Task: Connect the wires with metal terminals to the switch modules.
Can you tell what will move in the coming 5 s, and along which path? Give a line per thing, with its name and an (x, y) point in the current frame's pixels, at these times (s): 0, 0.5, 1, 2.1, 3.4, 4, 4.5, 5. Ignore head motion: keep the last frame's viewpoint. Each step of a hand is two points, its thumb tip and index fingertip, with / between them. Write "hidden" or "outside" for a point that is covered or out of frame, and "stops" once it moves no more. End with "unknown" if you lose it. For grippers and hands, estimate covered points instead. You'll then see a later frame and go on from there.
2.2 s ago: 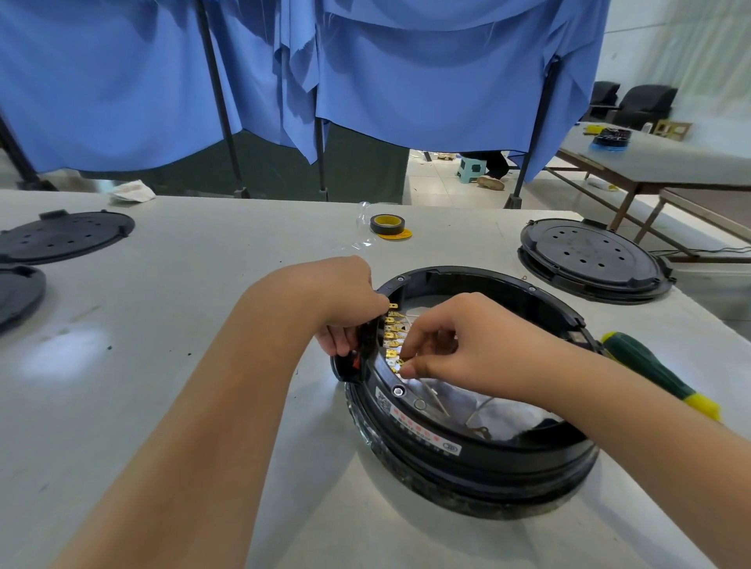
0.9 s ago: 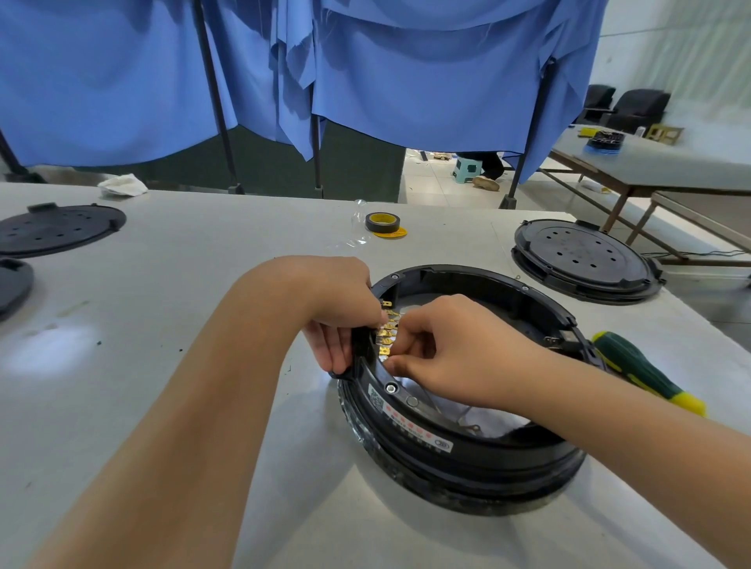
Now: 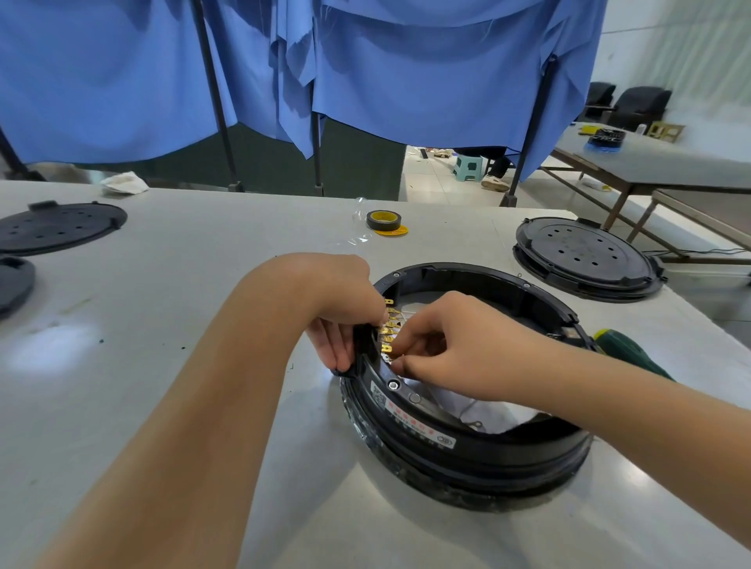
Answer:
white wire with brass terminals: hidden hidden hidden hidden (451, 284) (474, 293) (431, 301) (413, 312)
left hand: (375, 316)/(362, 313) (377, 317)/(362, 318) (376, 317)/(360, 319) (406, 264)/(394, 278) (415, 221)/(418, 225) (424, 253)/(431, 246) (400, 259)/(410, 251) (382, 287)/(372, 297)
right hand: (389, 362)/(386, 370) (382, 357)/(405, 365) (377, 358)/(394, 362) (519, 278)/(513, 261) (490, 284)/(490, 284) (430, 260)/(440, 243) (413, 285)/(413, 281) (395, 309)/(394, 306)

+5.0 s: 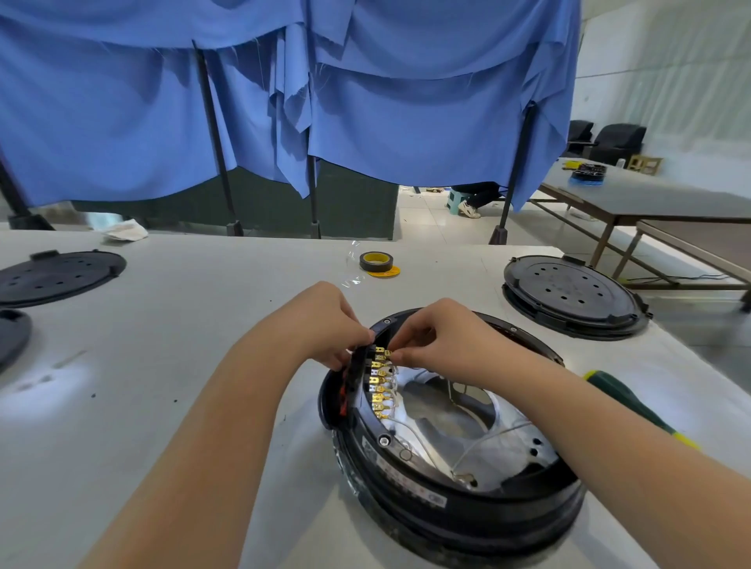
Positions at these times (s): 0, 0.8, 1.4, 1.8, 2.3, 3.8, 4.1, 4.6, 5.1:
white wire with brass terminals: (405, 358) (399, 356) (398, 356) (398, 356) (398, 355) (433, 361) stops
white wire with brass terminals: hidden hidden hidden hidden hidden hidden (466, 300) (437, 293) (425, 320)
left hand: (373, 334)/(364, 344) (369, 334)/(359, 342) (372, 334)/(359, 343) (372, 336)/(360, 344) (370, 336)/(358, 344) (397, 307)/(388, 325) (397, 309)/(388, 323) (378, 270)/(386, 297) (391, 302)/(389, 316)
right hand: (386, 356)/(385, 353) (384, 351)/(379, 350) (385, 348)/(375, 347) (385, 346)/(373, 345) (384, 347)/(373, 349) (482, 320)/(481, 317) (477, 308)/(478, 313) (437, 299)/(446, 301) (421, 321)/(424, 322)

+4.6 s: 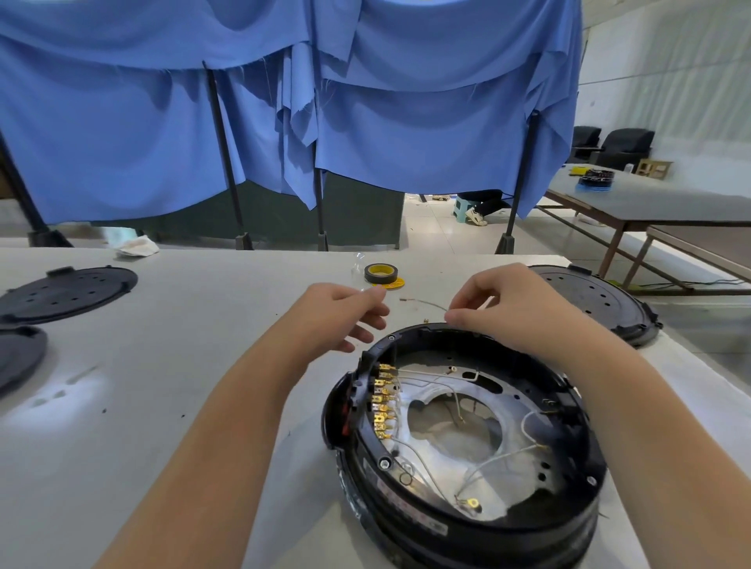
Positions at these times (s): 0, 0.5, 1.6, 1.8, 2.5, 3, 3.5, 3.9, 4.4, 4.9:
white wire with brass terminals: (439, 307) (427, 334) (407, 388) (407, 389) (406, 391) (403, 387) stops
left hand: (380, 284)/(388, 311) (393, 316)/(391, 330) (375, 358)/(353, 375) (371, 359)/(353, 373) stops
right hand: (439, 313)/(447, 315) (423, 336)/(426, 337) (393, 379)/(392, 392) (393, 379)/(396, 394) (391, 379)/(393, 393) (389, 379)/(391, 393) (385, 378)/(390, 395) (382, 376)/(385, 391) stops

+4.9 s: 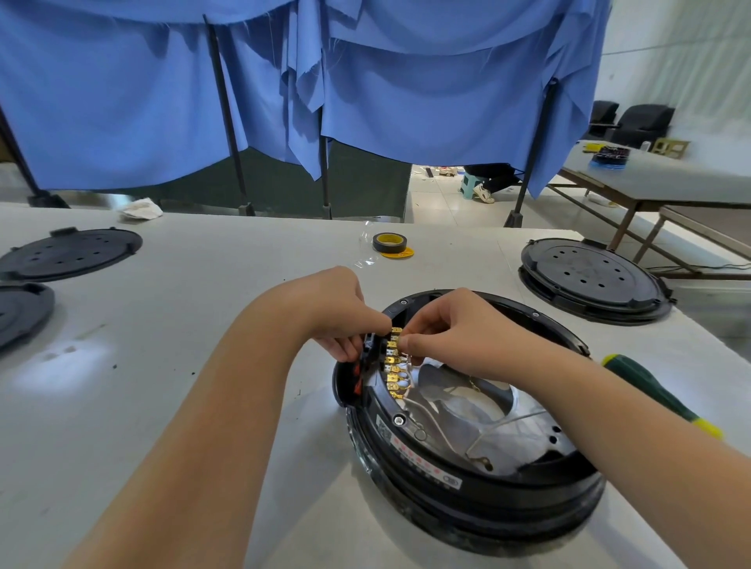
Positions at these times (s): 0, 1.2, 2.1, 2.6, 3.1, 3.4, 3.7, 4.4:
white wire with brass terminals: (413, 348) (440, 355) stops
short jumper wire with brass terminals: hidden (436, 288) (440, 287) (418, 272) (401, 301) (400, 303) (398, 305) (396, 308)
left hand: (382, 325)/(364, 339) (410, 290)/(400, 306) (410, 289)/(401, 306) (402, 282)/(403, 291) (397, 297)/(401, 308) (394, 299)/(397, 311) (393, 301)/(396, 316) (392, 306)/(395, 322)
right hand: (396, 338)/(396, 348) (459, 277)/(458, 279) (445, 277)/(437, 275) (416, 277)/(415, 265) (402, 313)/(398, 294) (390, 327)/(395, 313) (396, 316)/(399, 312) (392, 315)/(395, 315)

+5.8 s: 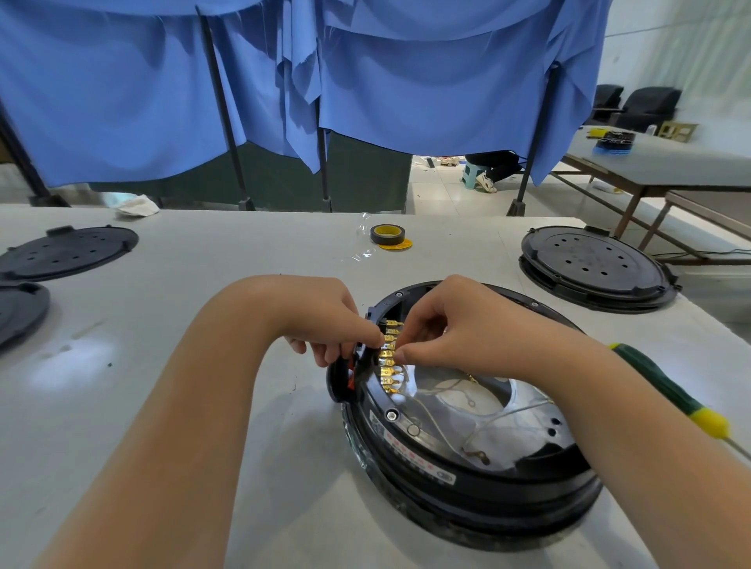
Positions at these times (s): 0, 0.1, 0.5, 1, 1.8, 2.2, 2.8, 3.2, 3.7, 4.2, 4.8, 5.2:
white wire with brass terminals: hidden hidden hidden hidden hidden hidden hidden hidden (506, 295) (510, 289) (510, 271) (490, 245)
left hand: (382, 336)/(349, 355) (381, 341)/(348, 356) (380, 346)/(350, 355) (380, 346)/(350, 353) (379, 346)/(351, 355) (379, 343)/(347, 356) (414, 288)/(412, 292) (405, 284)/(407, 298) (407, 283)/(407, 303) (410, 282)/(405, 307) (411, 283)/(408, 301) (421, 261)/(420, 256)
right hand: (389, 353)/(391, 356) (391, 353)/(391, 355) (389, 354)/(387, 358) (389, 355)/(387, 360) (389, 352)/(385, 356) (399, 337)/(398, 328) (500, 287)/(503, 287) (504, 302)/(504, 304) (509, 295)/(512, 299) (514, 290)/(513, 296) (507, 270)/(507, 276) (487, 241)/(483, 248)

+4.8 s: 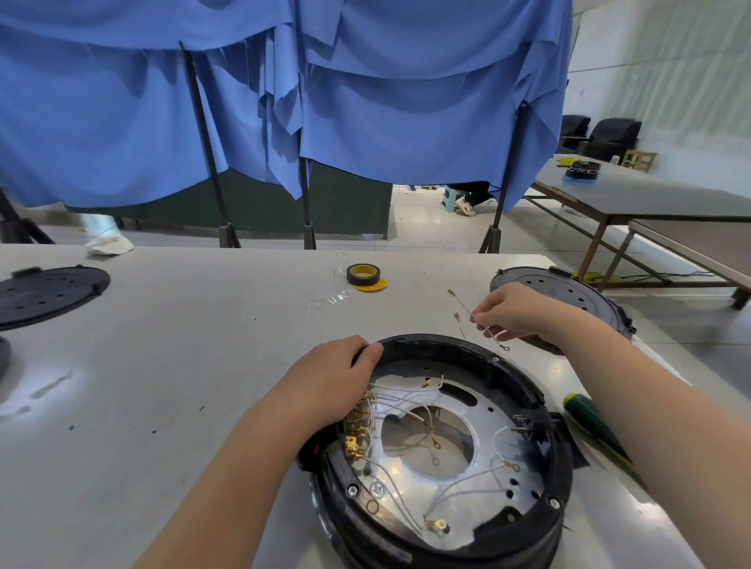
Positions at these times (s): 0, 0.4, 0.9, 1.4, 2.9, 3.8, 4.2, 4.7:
white wire with brass terminals: (476, 318) (452, 303) (418, 350) (420, 362) (389, 439) (433, 363) (505, 368) (497, 410)
left hand: (378, 339)/(377, 353) (386, 321)/(387, 314) (387, 352)/(388, 340) (377, 353)/(382, 349) (352, 406)/(313, 422) (428, 318)/(432, 321) (513, 372)/(540, 368) (499, 405)/(517, 409)
right hand: (473, 318)/(473, 323) (449, 299)/(446, 307) (417, 350)/(419, 360) (419, 360)/(421, 367) (373, 434)/(382, 439) (469, 340)/(471, 349) (504, 357)/(482, 343) (505, 352)/(484, 339)

